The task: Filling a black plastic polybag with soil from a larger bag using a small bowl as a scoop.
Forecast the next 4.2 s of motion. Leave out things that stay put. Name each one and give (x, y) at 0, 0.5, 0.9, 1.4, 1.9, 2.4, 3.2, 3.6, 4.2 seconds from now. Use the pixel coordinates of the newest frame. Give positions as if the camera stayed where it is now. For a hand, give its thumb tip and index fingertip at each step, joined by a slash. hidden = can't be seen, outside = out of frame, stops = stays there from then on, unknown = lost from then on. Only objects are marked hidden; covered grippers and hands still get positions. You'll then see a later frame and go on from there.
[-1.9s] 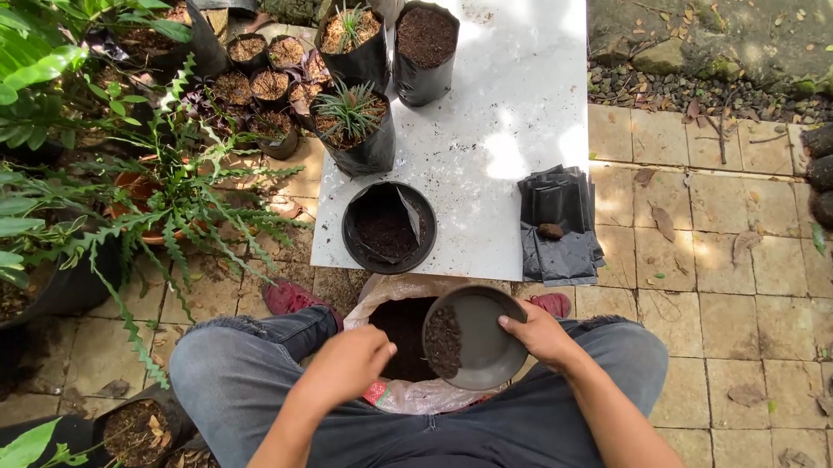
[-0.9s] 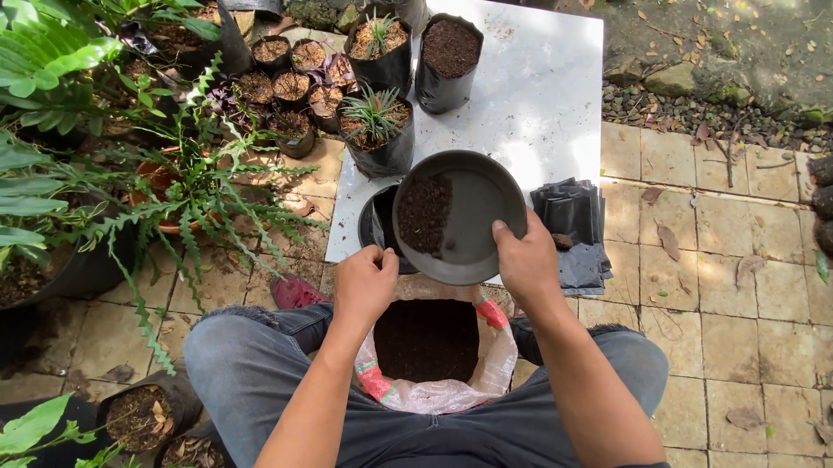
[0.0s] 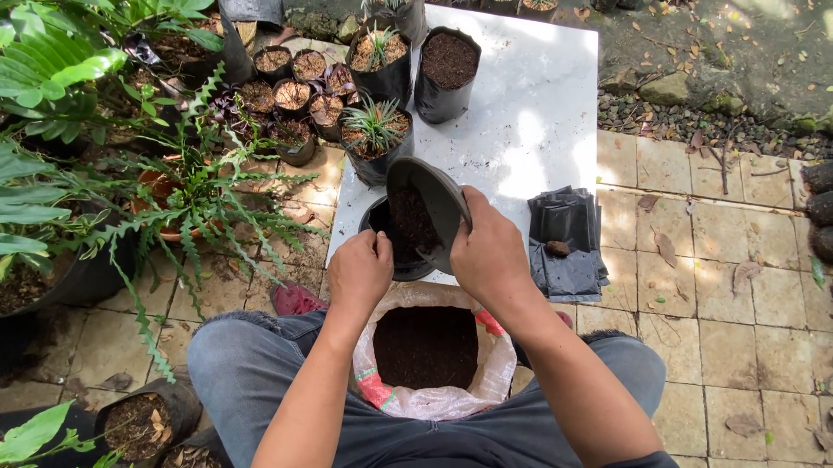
shallow dark gray bowl: (431, 214) (425, 200) (419, 195) (451, 209) (491, 350) (449, 359) (446, 351) stops
black plastic polybag: (389, 229) (397, 233) (398, 233) (397, 228) (400, 215) (404, 216) (402, 226) stops
left hand: (381, 236)/(377, 260) (383, 237)/(381, 260) (382, 237)/(378, 262) (418, 264)/(415, 255) (436, 244)/(404, 225) (442, 238)/(401, 212) (447, 270)/(410, 238) (421, 276)/(422, 262) (445, 272)/(406, 236)
right hand: (467, 214)/(466, 189) (459, 217)/(459, 183) (459, 227)/(451, 186) (497, 232)/(497, 197) (526, 355)/(518, 328) (479, 360)/(463, 337) (479, 353)/(463, 330) stops

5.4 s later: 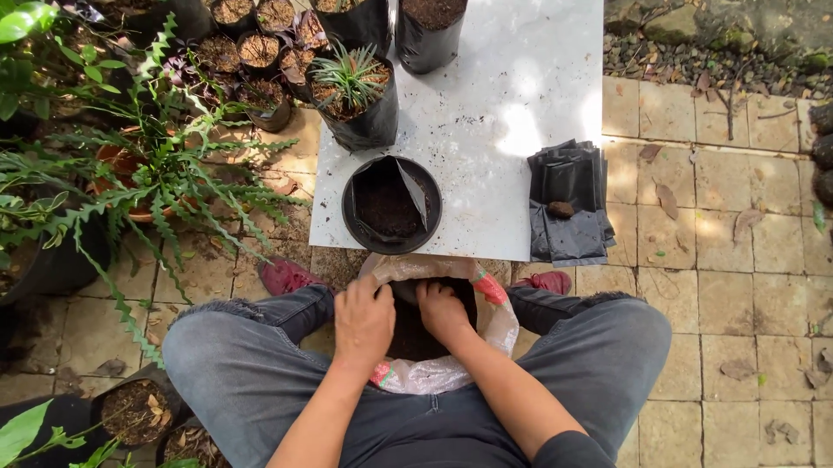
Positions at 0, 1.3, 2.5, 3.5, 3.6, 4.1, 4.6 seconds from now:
shallow dark gray bowl: (414, 291) (411, 308) (401, 304) (413, 335) (411, 313) (410, 290) (414, 299)
left hand: (389, 300)/(385, 295) (376, 273)/(371, 275) (439, 377)/(412, 392) (353, 319)/(346, 324) stops
right hand: (428, 300)/(428, 285) (430, 318)/(428, 304) (421, 312)/(418, 297) (421, 322)/(410, 322) (425, 306)/(412, 298) (431, 294)/(426, 283) (433, 310)/(428, 295)

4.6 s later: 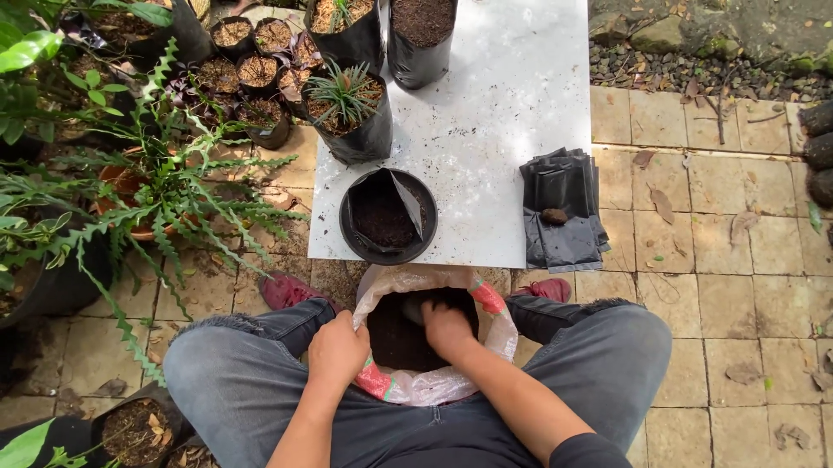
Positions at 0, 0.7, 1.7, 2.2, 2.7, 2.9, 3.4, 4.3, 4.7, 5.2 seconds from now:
shallow dark gray bowl: (416, 311) (404, 313) (403, 310) (398, 323) (423, 321) (425, 320) (427, 327) (471, 339) (471, 338) (464, 338)
left hand: (359, 327)/(350, 337) (358, 327)/(348, 337) (360, 325)/(350, 339) (359, 326)/(350, 339) (361, 326)/(351, 339) (367, 322)/(353, 338) (375, 309)/(361, 302) (366, 298)/(364, 298) stops
right hand: (436, 321)/(431, 306) (430, 322)/(420, 306) (428, 317)/(422, 305) (425, 333)/(411, 318) (445, 302)/(437, 290) (448, 303)/(457, 287) (451, 309)/(457, 295) (495, 320)/(494, 307) (485, 318)/(485, 308) (489, 323)/(484, 309)

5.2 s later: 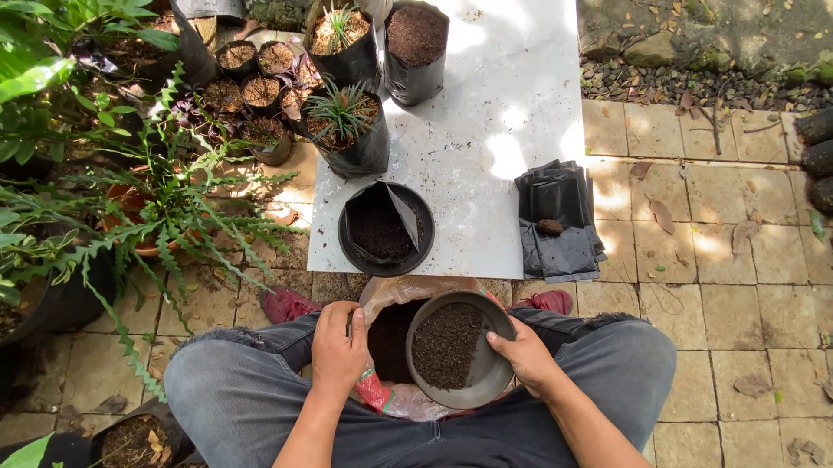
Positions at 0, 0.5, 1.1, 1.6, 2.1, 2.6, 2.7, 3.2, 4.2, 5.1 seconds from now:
shallow dark gray bowl: (462, 350) (447, 216) (425, 195) (418, 197) (413, 197) (407, 198) (405, 199) (398, 195) (388, 187) (370, 189)
black plastic polybag: (381, 224) (381, 224) (369, 232) stops
left hand: (358, 312)/(358, 309) (359, 223)/(336, 232) (361, 194)/(360, 191) (358, 186)/(362, 187) (360, 183)/(363, 185) (358, 186)/(359, 187) (359, 185)/(360, 186) (356, 205)/(348, 202) (350, 200)/(347, 209) (352, 204)/(343, 213)
right hand: (488, 335)/(482, 321) (484, 219)/(486, 210) (468, 197)/(469, 177) (459, 197)/(462, 173) (454, 202)/(457, 169) (447, 209)/(448, 174) (445, 208)/(445, 172) (439, 207)/(439, 172) (428, 213)/(428, 171) (414, 216)/(407, 171)

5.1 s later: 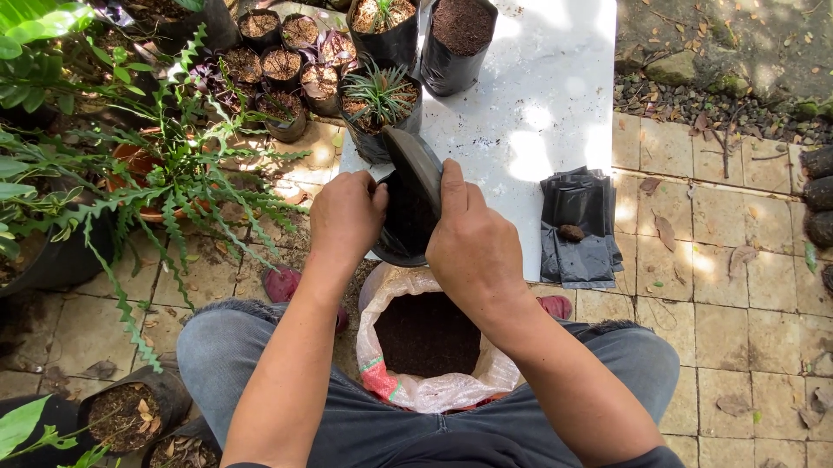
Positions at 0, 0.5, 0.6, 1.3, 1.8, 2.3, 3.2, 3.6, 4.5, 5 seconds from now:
shallow dark gray bowl: (415, 175) (421, 176) (429, 177) (494, 329) (456, 343) (455, 339) (453, 340) (454, 341) (456, 337) (494, 269)
black plastic polybag: (400, 221) (401, 221) (403, 221) (408, 204) (408, 204) (408, 204) (408, 204) (408, 204) (410, 204) (406, 211)
left hand: (384, 190)/(371, 197) (373, 206)/(366, 211) (372, 205)/(367, 210) (446, 227)/(406, 204) (462, 260)/(409, 221) (458, 253)/(432, 223) (444, 262)/(411, 225) (437, 246)/(424, 251) (423, 222)/(420, 216) (385, 211)/(363, 215)
right hand: (457, 208)/(454, 161) (465, 217)/(460, 165) (469, 219)/(466, 166) (533, 354)/(512, 312) (474, 346)/(455, 318) (475, 338)/(455, 312) (472, 337)/(454, 313) (473, 338)/(453, 314) (482, 330)/(464, 310) (509, 298)/(502, 307)

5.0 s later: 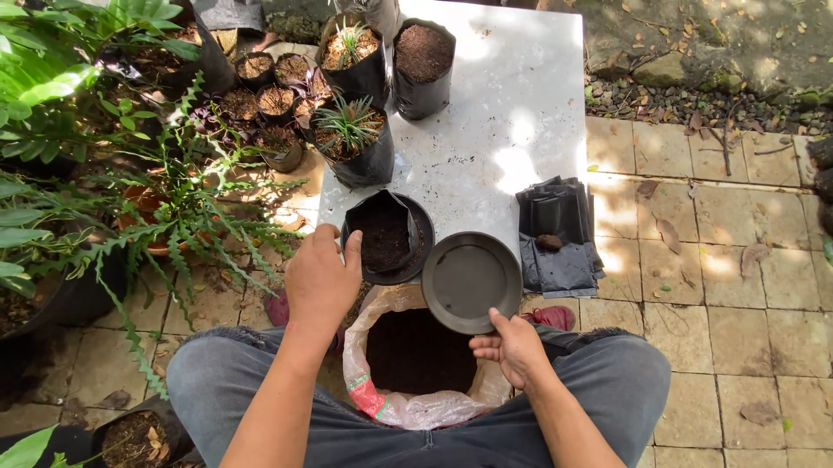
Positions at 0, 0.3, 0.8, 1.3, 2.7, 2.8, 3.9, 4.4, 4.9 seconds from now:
shallow dark gray bowl: (471, 282) (491, 257) stops
left hand: (356, 232)/(338, 238) (365, 236)/(347, 266) (354, 231)/(353, 249) (363, 238)/(351, 252) (346, 230)/(341, 246) (346, 226)/(341, 243) (374, 251)/(371, 250) (390, 266)/(391, 246) (410, 272)/(406, 251)
right hand: (493, 310)/(489, 320) (473, 317)/(471, 346) (417, 218)/(425, 224) (407, 217)/(428, 215) (412, 223)/(424, 221) (414, 229)/(420, 227) (407, 278)/(387, 258) (519, 263)/(544, 248) (536, 265)/(553, 253)

